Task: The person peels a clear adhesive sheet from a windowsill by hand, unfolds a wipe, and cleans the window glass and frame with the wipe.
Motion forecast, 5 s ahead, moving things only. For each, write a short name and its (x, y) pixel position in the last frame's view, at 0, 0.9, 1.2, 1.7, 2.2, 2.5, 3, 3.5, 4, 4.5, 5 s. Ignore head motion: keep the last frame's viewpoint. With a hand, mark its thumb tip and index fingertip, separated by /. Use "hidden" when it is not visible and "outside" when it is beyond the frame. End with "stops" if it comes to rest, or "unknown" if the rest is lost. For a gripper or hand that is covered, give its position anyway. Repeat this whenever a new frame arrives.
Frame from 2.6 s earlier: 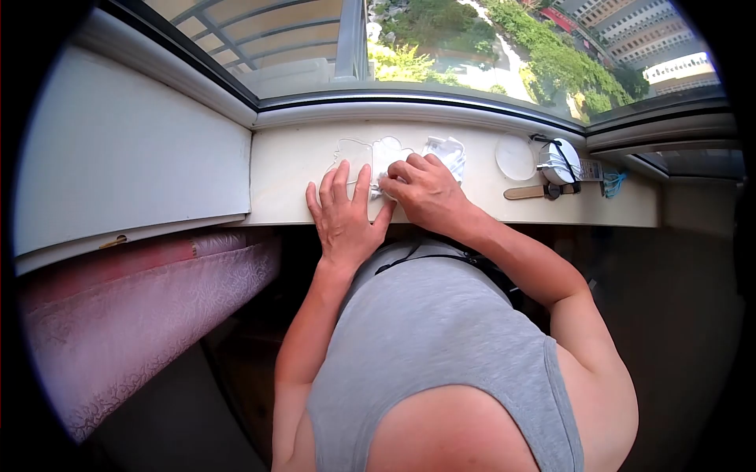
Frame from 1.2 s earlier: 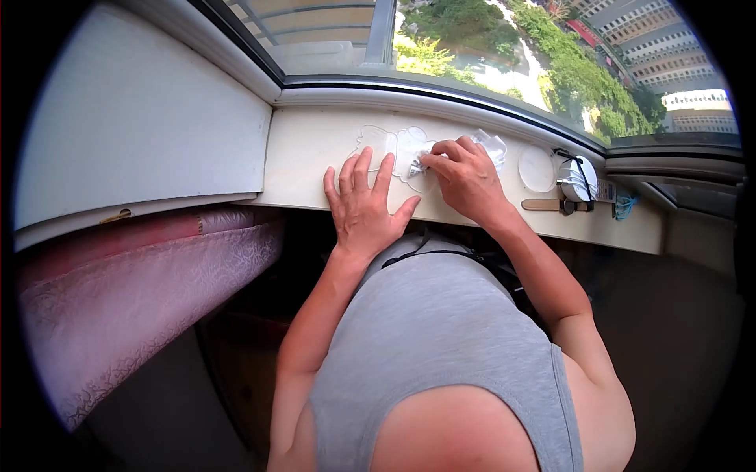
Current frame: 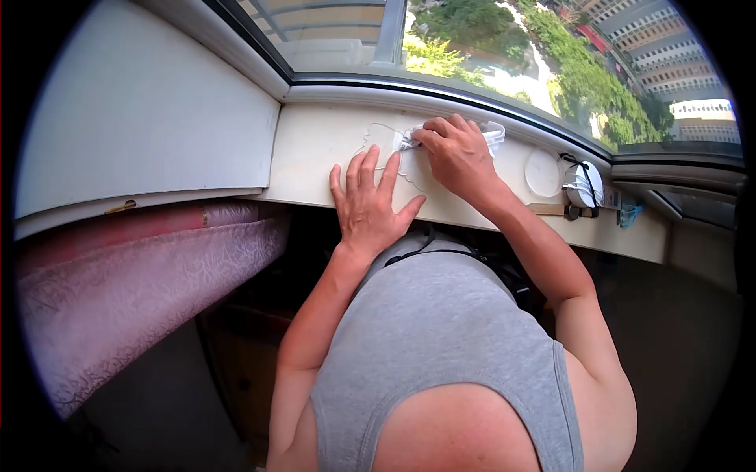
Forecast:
clear plastic sheet: (395, 157) (395, 157) (395, 157) (395, 157) (395, 157) (401, 155) (399, 165) (395, 161) (397, 162) (381, 175) (387, 166)
crumpled white wipe: (455, 139) (456, 152) (453, 141) (462, 153) (471, 150) (468, 154) (469, 144) (447, 151) (458, 158) (439, 141) (437, 154)
left hand: (419, 200)/(397, 156) (407, 192)/(387, 156) (401, 186)/(388, 156) (399, 183)/(386, 156) (396, 177)/(387, 154) (392, 176)/(390, 162) (392, 181)/(392, 172) (393, 182)/(392, 172) (398, 181)/(384, 147) (403, 183)/(381, 138) (405, 191)/(385, 143)
right hand: (430, 149)/(419, 138) (425, 166)/(413, 156) (427, 155)/(416, 144) (433, 166)/(421, 157) (441, 161)/(430, 152) (433, 168)/(421, 158) (439, 154)/(429, 142) (421, 165)/(408, 154) (427, 173)/(413, 161) (406, 162)/(389, 150) (412, 173)/(395, 166)

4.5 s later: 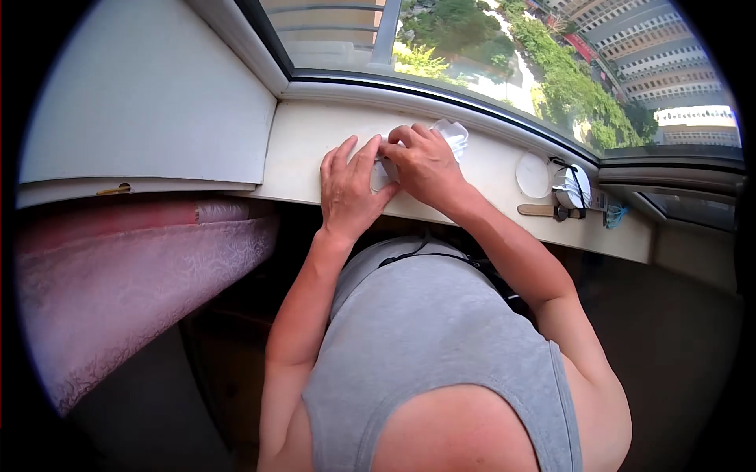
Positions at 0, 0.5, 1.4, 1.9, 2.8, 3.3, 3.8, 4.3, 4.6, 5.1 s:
clear plastic sheet: (383, 171) (390, 162) (406, 176) (406, 176) (406, 176) (406, 176) (406, 176) (388, 171) (382, 167) (400, 157)
crumpled white wipe: (435, 142) (433, 154) (444, 151) (433, 146) (421, 144) (421, 144) (426, 147) (434, 150) (431, 149) (457, 148)
left hand: (398, 183)/(379, 137) (400, 191)/(382, 142) (411, 207)/(405, 173) (560, 377)/(558, 369) (567, 455)/(587, 429) (565, 353)/(549, 336) (362, 184)/(360, 165) (382, 185)/(378, 169) (388, 182)/(381, 166) (395, 181)/(382, 161)
right hand: (402, 162)/(385, 149) (407, 172)/(392, 165) (411, 168)/(398, 157) (397, 153)/(386, 147) (382, 150)/(372, 148) (381, 151)/(372, 148) (386, 162)/(376, 152) (396, 159)/(387, 151) (394, 161)/(386, 149) (422, 148)/(416, 139)

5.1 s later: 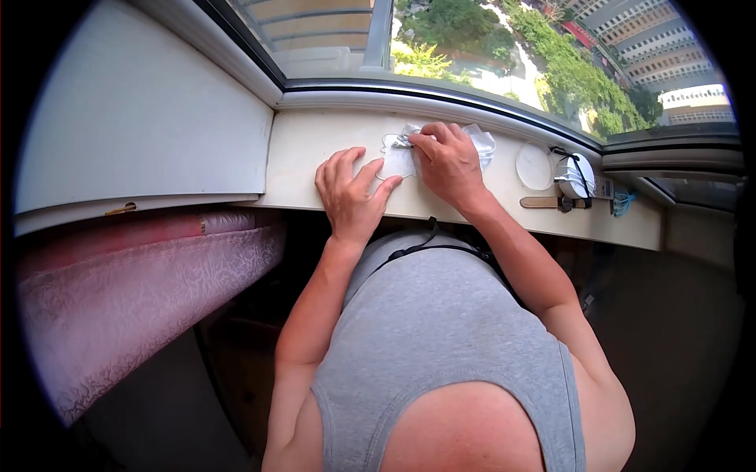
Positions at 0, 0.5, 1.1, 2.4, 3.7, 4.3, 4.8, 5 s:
clear plastic sheet: (400, 157) (400, 157) (442, 151) (349, 183) (276, 243) (253, 275) (234, 256) (242, 237)
crumpled white wipe: (454, 145) (434, 151) (475, 159) (468, 147) (310, 124) (312, 185) (374, 129) (334, 166)
left hand: (394, 182)/(379, 163) (393, 181)/(379, 164) (392, 182)/(378, 168) (342, 215)/(329, 189) (278, 259)/(270, 252) (258, 290)/(249, 284) (240, 291)/(228, 278) (244, 280)/(230, 266)
right hand: (419, 147)/(411, 139) (404, 164)/(393, 153) (441, 171)/(428, 160) (440, 147)/(432, 133) (283, 140)/(273, 130) (308, 203)/(288, 200) (344, 142)/(334, 130) (310, 192)/(299, 177)

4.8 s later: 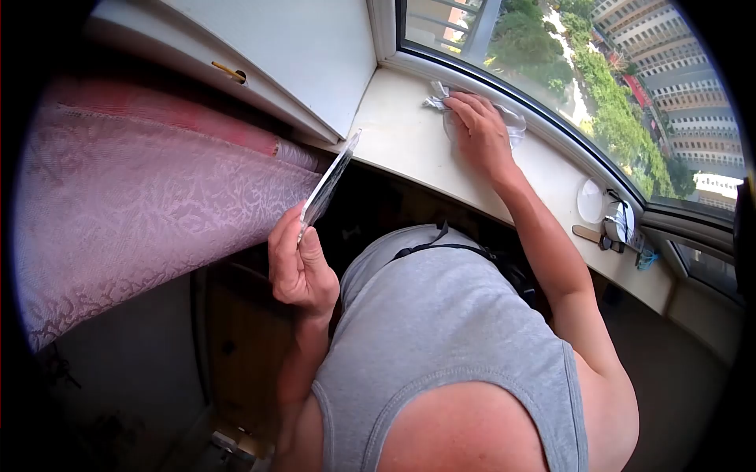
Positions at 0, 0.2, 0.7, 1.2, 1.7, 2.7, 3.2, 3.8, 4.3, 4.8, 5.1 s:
clear plastic sheet: (328, 186) (348, 168) (405, 170) (457, 176) (509, 173) (515, 160) (470, 165) (483, 156) (529, 164) (525, 153) (524, 161)
crumpled white wipe: (476, 117) (431, 137) (502, 150) (533, 161) (546, 172) (545, 168) (523, 148) (525, 178) (563, 209) (560, 212) (561, 227)
left hand: (304, 230)/(296, 212) (318, 218)/(309, 198) (355, 206)/(355, 189) (409, 193)/(415, 180) (461, 187)/(472, 174) (473, 178)/(482, 166) (431, 184)/(435, 171) (432, 157)/(446, 146) (482, 159)/(500, 149) (481, 155)/(495, 146) (491, 161)/(506, 151)
right hand: (443, 119)/(436, 104) (399, 154)/(392, 135) (468, 155)/(474, 133) (503, 160)/(509, 138) (518, 171)/(527, 149) (521, 173)/(523, 150) (496, 147)/(497, 127) (498, 169)/(508, 147) (538, 190)/(550, 176) (538, 209)/(543, 194) (540, 223)/(544, 211)

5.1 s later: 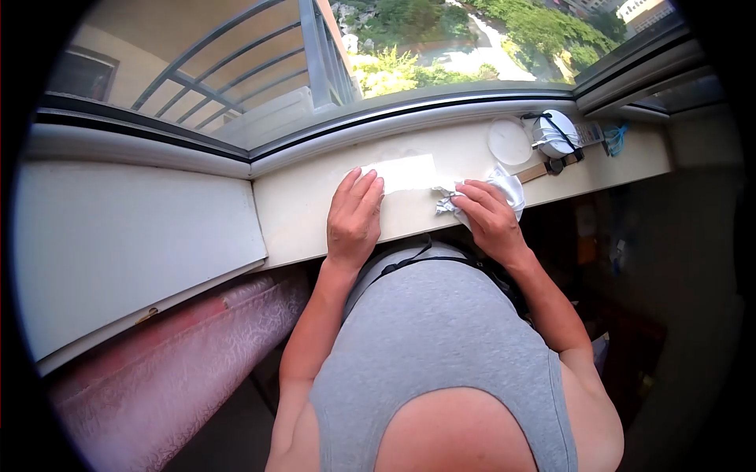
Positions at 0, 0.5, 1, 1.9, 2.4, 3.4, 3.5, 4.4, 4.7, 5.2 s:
clear plastic sheet: (399, 175) (442, 159) (430, 172) stops
crumpled white wipe: (486, 197) (418, 180) (307, 194) (289, 189) (290, 232) (290, 194) (288, 224) (263, 216) (230, 187) (191, 194)
left hand: (377, 194)/(380, 179) (426, 206)/(429, 193) (328, 271)/(324, 266) (323, 284)/(317, 281) (320, 283)/(315, 279) (325, 279)/(321, 275) (325, 280)/(322, 276) (324, 281)/(320, 278) (325, 280)/(321, 276) (327, 275)/(323, 271)
right hand: (464, 207)/(457, 198) (430, 190)/(420, 176) (293, 219)/(276, 205) (278, 208)/(259, 201) (288, 252)/(269, 252) (274, 222)/(258, 216) (283, 244)/(266, 244) (277, 239)/(260, 217) (236, 210)/(221, 190) (213, 226)/(184, 194)

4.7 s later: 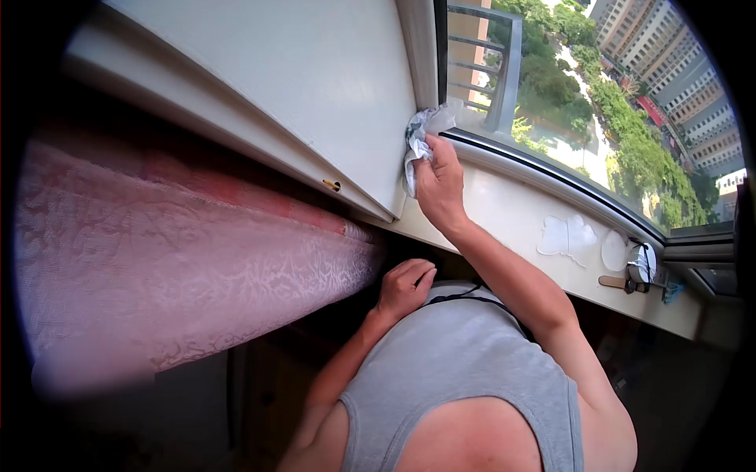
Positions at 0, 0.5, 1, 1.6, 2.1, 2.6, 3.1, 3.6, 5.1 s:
crumpled white wipe: (424, 140) (416, 120) (407, 139) (397, 150) (404, 159) (403, 159) (386, 88) (364, 83) (328, 182)
wooden toothpick: (331, 185) (331, 185) (331, 185) (328, 186) (336, 195) (312, 225) (321, 227) (397, 254) (422, 257)
left hand: (431, 270)/(431, 266) (437, 268)/(436, 263) (419, 254)/(417, 247) (331, 186)/(313, 173) (326, 179)/(313, 176) (269, 239)/(243, 227) (296, 245)/(275, 229) (377, 243)/(371, 233) (409, 245)/(408, 239)
right hand: (415, 161)/(414, 136) (408, 160)/(411, 114) (420, 170)/(400, 145) (413, 168)/(396, 145) (417, 173)/(403, 151) (414, 172)/(400, 151) (383, 110)/(388, 67) (360, 103)/(365, 79) (335, 189)/(346, 183)

